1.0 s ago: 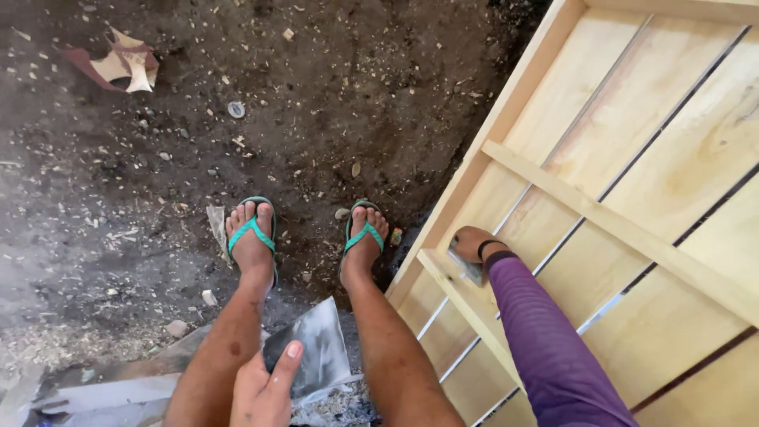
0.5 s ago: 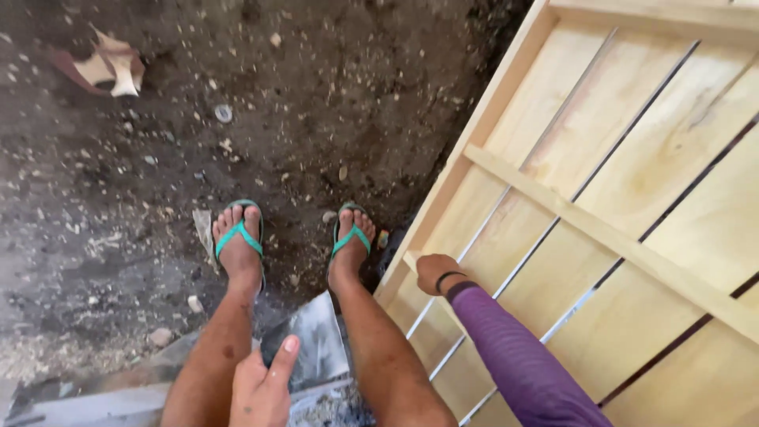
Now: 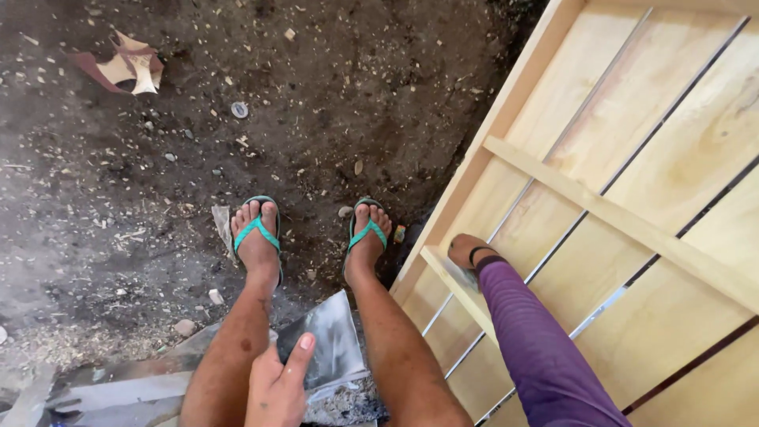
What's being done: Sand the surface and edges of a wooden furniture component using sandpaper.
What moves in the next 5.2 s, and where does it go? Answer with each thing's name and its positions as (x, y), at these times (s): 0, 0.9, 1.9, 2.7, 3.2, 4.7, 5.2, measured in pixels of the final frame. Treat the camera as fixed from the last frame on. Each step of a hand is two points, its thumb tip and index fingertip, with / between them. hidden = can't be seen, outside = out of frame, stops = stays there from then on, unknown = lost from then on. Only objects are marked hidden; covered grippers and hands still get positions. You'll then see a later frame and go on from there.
wide metal scraper with black grip: (323, 342) (319, 336) outside hidden outside outside outside
small folded gray sandpaper: (464, 273) (463, 280) hidden hidden outside (417, 402) outside
left hand: (312, 342)/(315, 358) (306, 331)/(314, 338) outside unknown

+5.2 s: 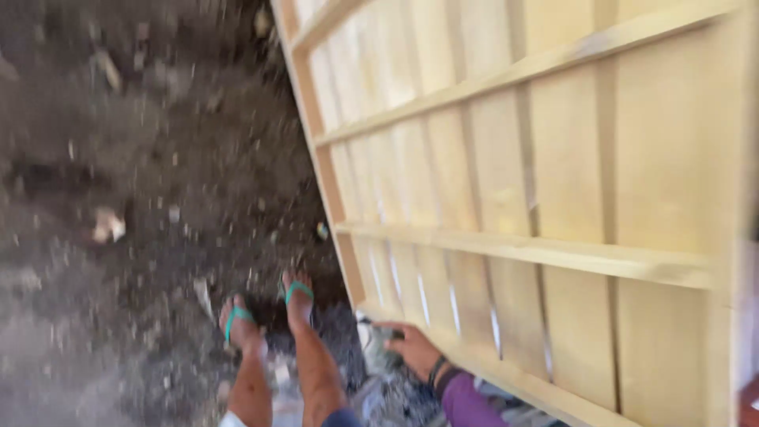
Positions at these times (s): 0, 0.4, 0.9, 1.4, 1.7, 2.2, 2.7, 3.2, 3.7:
small folded gray sandpaper: (375, 346) outside outside outside hidden hidden hidden hidden outside
right hand: (388, 345)/(375, 327) outside outside outside outside unknown

